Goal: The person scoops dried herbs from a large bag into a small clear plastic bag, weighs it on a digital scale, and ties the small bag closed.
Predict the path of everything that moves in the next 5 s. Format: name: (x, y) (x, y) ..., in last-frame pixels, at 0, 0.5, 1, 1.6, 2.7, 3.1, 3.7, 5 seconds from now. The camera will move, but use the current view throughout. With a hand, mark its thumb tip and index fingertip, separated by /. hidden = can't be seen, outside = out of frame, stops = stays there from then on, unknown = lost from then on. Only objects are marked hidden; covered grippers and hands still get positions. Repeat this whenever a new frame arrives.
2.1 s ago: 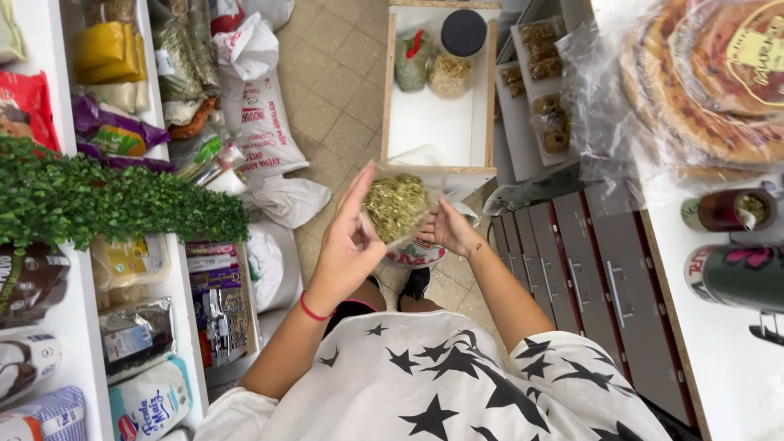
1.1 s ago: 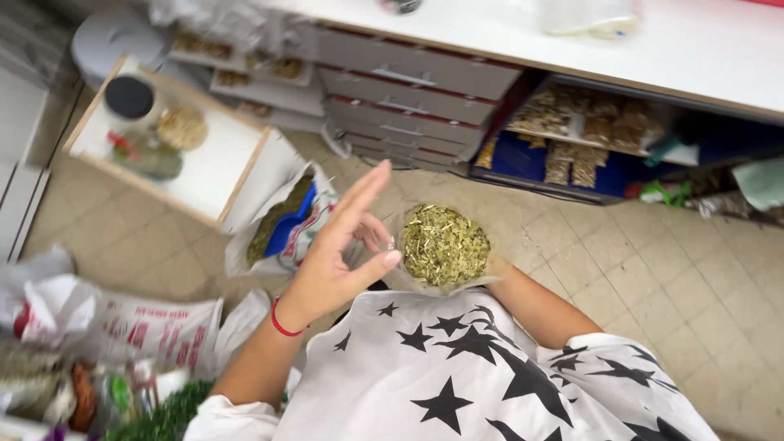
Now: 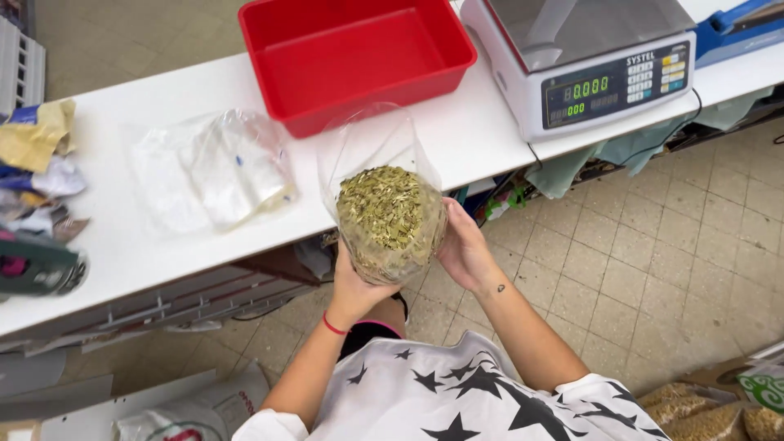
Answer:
small clear plastic bag of herbs: (387, 216) (417, 139) (420, 132) (434, 76) (418, 98) (424, 137) (533, 60) outside
left hand: (408, 280)/(359, 215) (405, 175)/(387, 107) (431, 166)/(369, 112) (444, 80)/(444, 30) (415, 159)/(360, 68) (417, 165)/(382, 103) (504, 58)/(481, 9) outside
right hand: (448, 207)/(434, 201) (457, 113)/(437, 116) (431, 174)/(439, 93) (512, 95)/(481, 20) (482, 92)/(486, 35) (441, 167)/(445, 118) (531, 90)/(542, 32) (614, 16)/outside

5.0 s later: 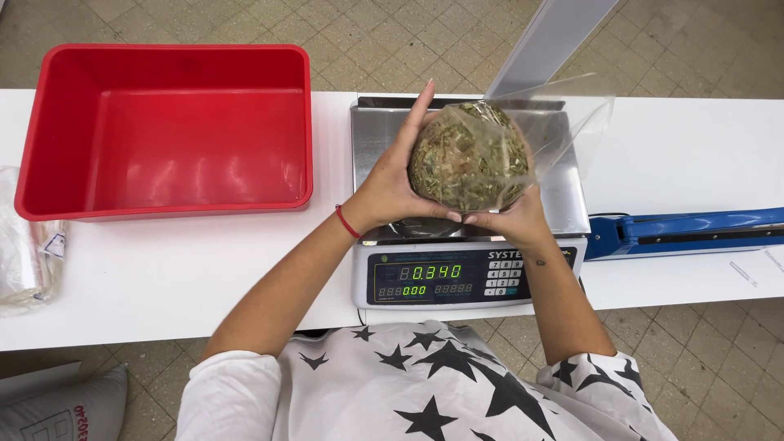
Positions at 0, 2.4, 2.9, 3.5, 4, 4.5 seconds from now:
left hand: (462, 219)/(426, 85) outside/(187, 378) (329, 309)/(338, 287) (159, 389)/(167, 367) outside outside
right hand: (467, 220)/(508, 139) (733, 436)/(681, 385) (560, 372)/(532, 342) outside outside outside

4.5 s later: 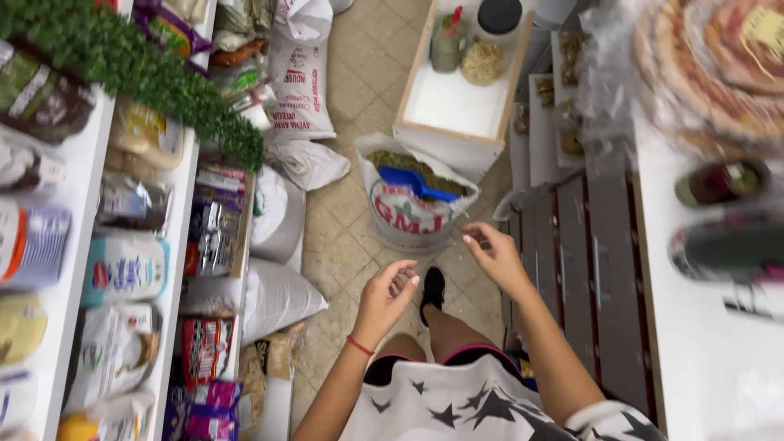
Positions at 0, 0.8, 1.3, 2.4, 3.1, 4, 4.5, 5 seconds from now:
blue plastic scoop: (408, 181) (400, 177) (398, 170) (436, 203) (409, 196) (401, 194) (399, 186) (412, 183)
left hand: (416, 280)/(415, 265) (393, 201)/(391, 204) (368, 172)/(369, 150) (363, 175)/(373, 145) (367, 177)/(376, 147) (362, 177)/(374, 145) (360, 172)/(373, 142) (358, 171)/(371, 138)
right hand: (465, 238)/(464, 228) (427, 198)/(428, 187) (432, 197)/(422, 180) (451, 215)/(452, 225) (419, 204)/(426, 215) (416, 195)/(419, 208) (418, 186)/(420, 200) (444, 189)/(449, 204)

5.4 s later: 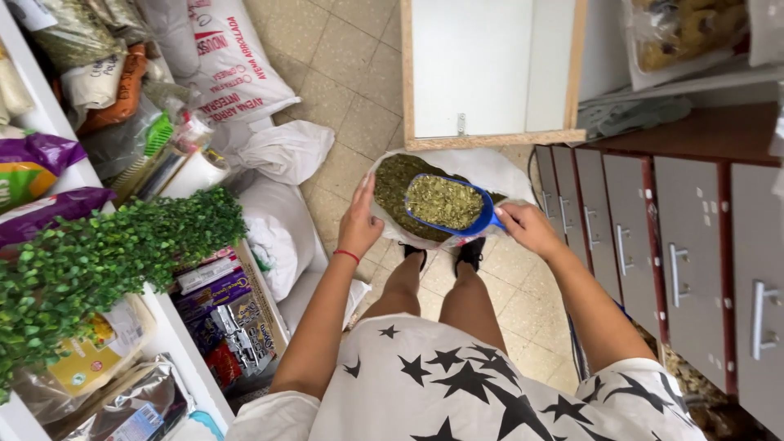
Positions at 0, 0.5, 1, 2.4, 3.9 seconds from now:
blue plastic scoop: (451, 205) (499, 260) (613, 438) outside outside
left hand: (375, 223)/(374, 173) (416, 234)/(459, 199) outside outside outside
right hand: (495, 206)/(499, 222) (564, 275)/(569, 301) outside outside outside

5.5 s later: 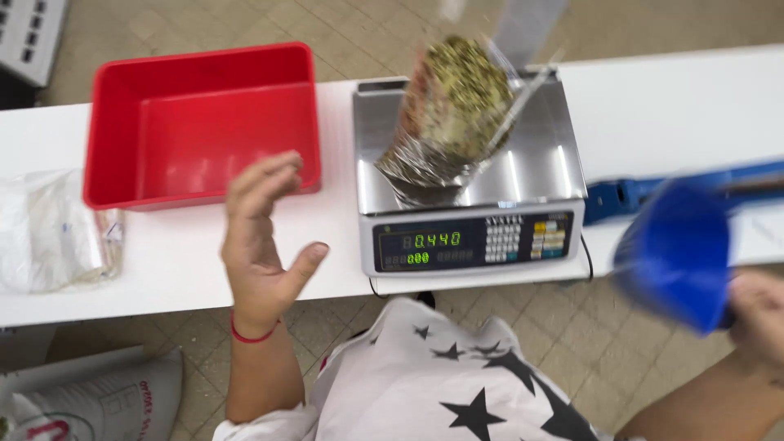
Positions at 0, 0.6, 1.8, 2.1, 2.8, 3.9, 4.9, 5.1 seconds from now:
blue plastic scoop: hidden (253, 365) outside outside outside outside outside outside
left hand: (323, 239)/(289, 172) outside/(64, 430) outside outside outside outside outside outside

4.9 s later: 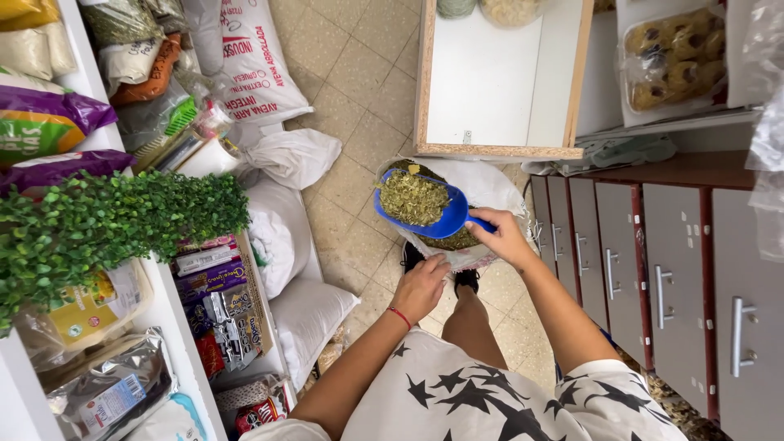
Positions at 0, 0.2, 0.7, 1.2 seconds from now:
blue plastic scoop: (424, 203) (438, 208) (613, 376) outside
left hand: (443, 283)/(450, 268) (443, 285)/(450, 268) (551, 261)/(633, 289) outside
right hand: (465, 227)/(463, 217) (484, 236)/(482, 225) (685, 438)/(669, 420) outside

